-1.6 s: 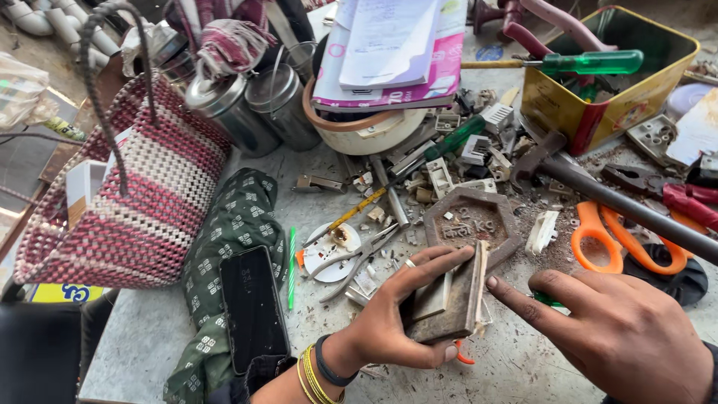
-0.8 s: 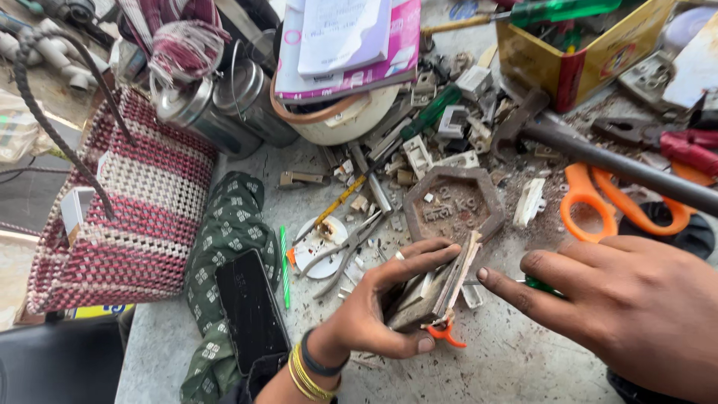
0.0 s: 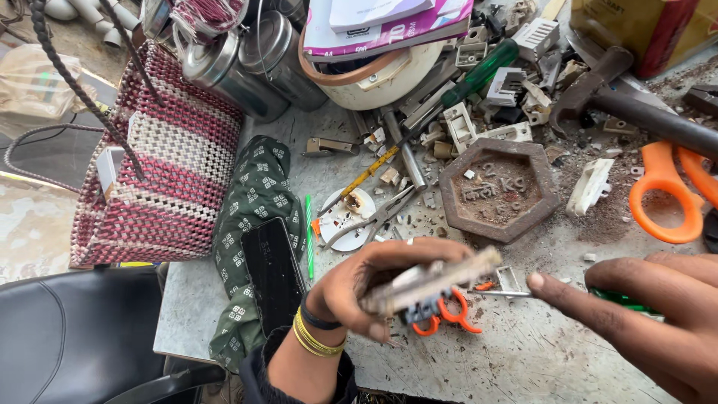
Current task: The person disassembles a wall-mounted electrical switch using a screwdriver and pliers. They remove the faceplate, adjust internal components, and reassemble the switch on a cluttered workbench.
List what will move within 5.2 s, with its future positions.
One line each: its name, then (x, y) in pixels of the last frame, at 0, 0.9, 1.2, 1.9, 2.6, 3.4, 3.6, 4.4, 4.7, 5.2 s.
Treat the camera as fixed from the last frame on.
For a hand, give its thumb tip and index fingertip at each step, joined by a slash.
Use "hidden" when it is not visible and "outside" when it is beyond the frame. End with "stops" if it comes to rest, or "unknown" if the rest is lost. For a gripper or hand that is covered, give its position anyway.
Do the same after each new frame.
switch faceplate with black frame: (431, 284) (408, 267) (413, 272) (408, 273) (411, 281) (454, 224) (496, 210) (404, 293) (389, 236) (383, 233)
short green-handled screwdriver: (583, 296) (496, 275) (500, 280) (531, 287) (524, 295) (582, 207) (657, 170) (438, 290) (501, 242) (527, 265)
black socket module: hidden (405, 247) (417, 258) (413, 256) (414, 267) (441, 224) (474, 214) hidden hidden hidden
left hand: (380, 335)/(451, 251) (374, 271)/(406, 169) (388, 270)/(404, 181) (398, 267)/(391, 189) (404, 278)/(386, 195) (409, 286)/(374, 184) (390, 303)/(396, 193) (414, 353)/(436, 279) (401, 292)/(408, 221) (391, 284)/(401, 199)
right hand: (597, 325)/(543, 279) (561, 324)/(499, 273) (565, 329)/(501, 277) (567, 329)/(495, 271) (523, 320)/(490, 269) (557, 239)/(558, 231) (616, 210)/(617, 191) (434, 299)/(417, 272) (494, 278)/(472, 212) (533, 293)/(494, 240)

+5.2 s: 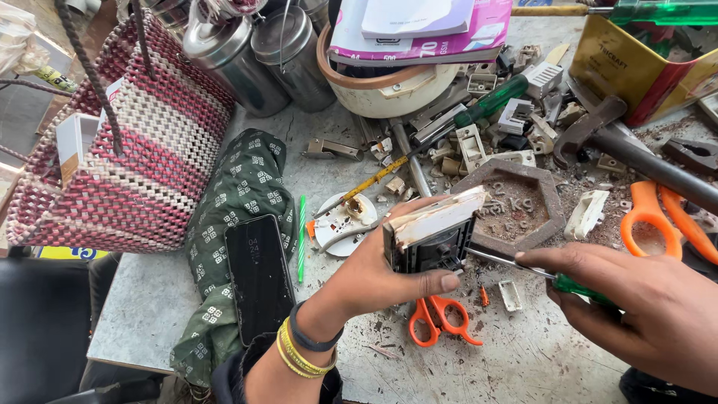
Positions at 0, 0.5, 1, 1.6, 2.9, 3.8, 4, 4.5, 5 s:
switch faceplate with black frame: (433, 232) (437, 251) (435, 248) (451, 277) (456, 270) (460, 285) (465, 297) (457, 322) (431, 337)
short green-handled screwdriver: (554, 277) (543, 280) (497, 279) (496, 290) (495, 295) (484, 316) (484, 322) (473, 333) (502, 371)
left hand: (451, 281)/(445, 202) (434, 243)/(436, 197) (457, 288)/(459, 219) (449, 346)/(490, 233) (442, 331)/(484, 228) (464, 354)/(485, 241) (473, 378)/(484, 253) outside/(484, 268) outside/(464, 275)
right hand: (560, 304)/(521, 252) (541, 308)/(506, 247) (552, 328)/(501, 272) (564, 340)/(504, 284) (565, 349)/(505, 288) (559, 365)/(502, 315) (559, 380)/(502, 325) outside/(494, 338) outside/(484, 351)

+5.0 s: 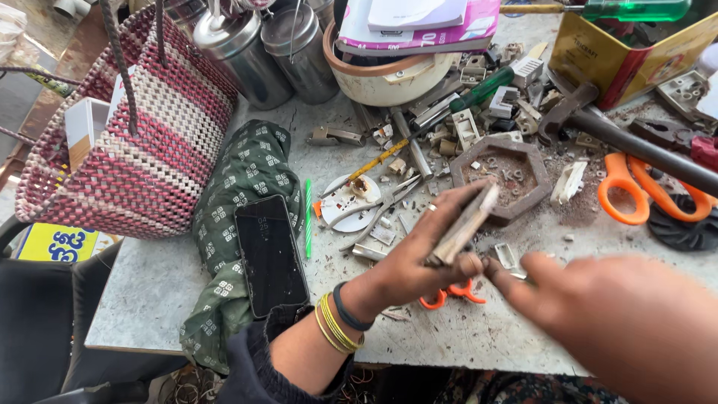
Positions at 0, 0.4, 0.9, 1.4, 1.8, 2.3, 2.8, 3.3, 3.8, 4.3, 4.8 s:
switch faceplate with black frame: (463, 227) (460, 247) (457, 259) (477, 285) (452, 247) (473, 210) (445, 186) (440, 186) (443, 189) (444, 189) (466, 222)
short green-handled screwdriver: (514, 276) (512, 291) hidden hidden hidden hidden (547, 226) (552, 211) (549, 207) (548, 202) (504, 240)
left hand: (481, 272)/(485, 184) (478, 292)/(479, 206) (477, 312)/(479, 217) (486, 339)/(497, 236) (461, 307)/(475, 208) (482, 270)/(497, 175) (454, 235)/(468, 156) (459, 235)/(463, 148) (470, 238)/(466, 148) (471, 236)/(465, 148) (487, 276)/(489, 175)
right hand: (564, 317)/(497, 264) (513, 307)/(488, 282) (531, 336)/(495, 297) (520, 328)/(514, 315) (501, 302)/(500, 282) (526, 278)/(516, 259) (556, 233)/(538, 215) (567, 232)/(537, 198) (570, 225)/(535, 191) (564, 222)/(540, 192) (518, 236)/(506, 240)

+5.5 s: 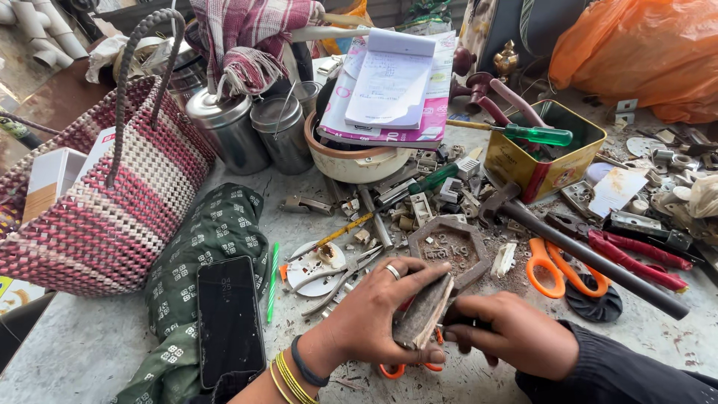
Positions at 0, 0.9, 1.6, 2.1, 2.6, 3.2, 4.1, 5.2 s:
switch faceplate with black frame: (424, 312) (401, 297) (398, 301) (402, 282) (407, 274) (374, 278) (379, 281) (407, 282)
short green-handled screwdriver: (471, 323) hidden hidden (423, 320) (434, 314) (446, 308) (434, 315) (428, 320)
left hand: (440, 365)/(444, 266) (398, 302)/(419, 285) (394, 321)/(411, 257) (421, 337)/(415, 243) (428, 315)/(424, 240) (344, 270)/(397, 223) (354, 262)/(413, 231) (410, 322)/(429, 249)
right hand: (454, 336)/(445, 326) (434, 338)/(426, 331) (443, 337)/(431, 321) (450, 339)/(437, 320) (455, 338)/(439, 314) (476, 327)/(452, 302) (474, 334)/(435, 295) (485, 345)/(439, 308)

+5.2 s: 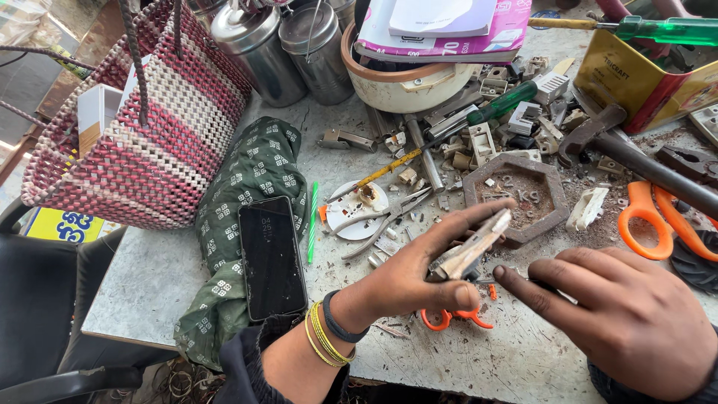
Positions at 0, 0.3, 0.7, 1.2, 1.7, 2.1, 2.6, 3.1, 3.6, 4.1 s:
switch faceplate with black frame: (471, 247) (469, 257) (451, 260) (445, 252) (421, 248) (432, 229) (448, 232) (455, 234) (500, 297) (469, 253)
short green-handled screwdriver: (491, 282) (485, 291) (485, 277) (518, 273) (500, 259) (496, 264) (496, 269) (544, 271) (575, 324) (541, 292)
black socket module: hidden hidden (458, 285) (445, 239) (434, 271) (438, 262) (443, 264) (444, 268) hidden hidden
left hand: (473, 302)/(501, 204) (463, 309)/(508, 212) (433, 262)/(493, 202) (378, 213)/(463, 168) (380, 277)/(462, 173) (399, 275)/(475, 186) (419, 260)/(487, 197) (424, 260)/(486, 215) (488, 375)/(526, 264) (470, 313)/(498, 218)
right hand: (562, 315)/(506, 270) (542, 310)/(500, 281) (522, 293)/(493, 267) (510, 285)/(491, 255) (534, 289)/(511, 255) (538, 299)/(503, 253) (545, 312)/(496, 256) (572, 309)/(514, 262) (600, 373)/(542, 305) (570, 330)/(516, 275)

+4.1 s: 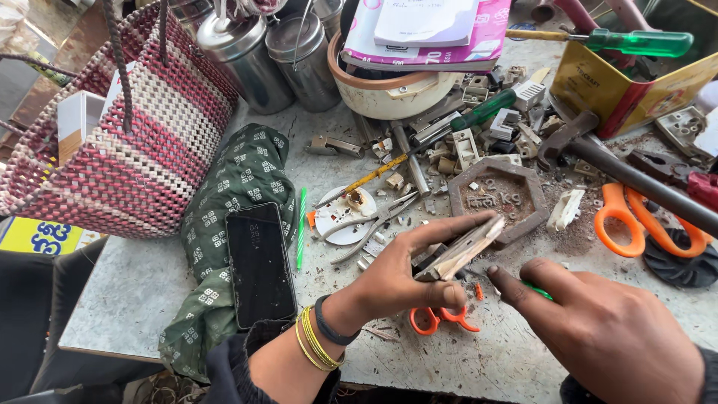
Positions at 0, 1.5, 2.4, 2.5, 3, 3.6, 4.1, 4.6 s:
switch faceplate with black frame: (460, 249) (509, 242) (508, 189) (508, 189) (514, 182) stops
short green-handled screwdriver: (527, 287) (586, 211) (593, 192) (602, 191) (536, 281) (546, 264) (538, 262) (546, 280)
black socket module: hidden (424, 240) (426, 214) (429, 216) (474, 258) (488, 249) (487, 252) (491, 257)
left hand: (463, 306)/(486, 217) (419, 276)/(442, 206) (419, 243)/(423, 180) (418, 241)/(426, 184) (454, 252)/(480, 211) (478, 282)/(486, 217) (486, 298)/(493, 215) (487, 294)/(490, 223)
right hand: (555, 323)/(504, 272) (560, 233)/(553, 211) (566, 196)/(569, 165) (564, 195)/(572, 151) (502, 303)/(491, 224) (506, 290)/(507, 238) (503, 292)/(500, 220) (516, 294)/(503, 227)

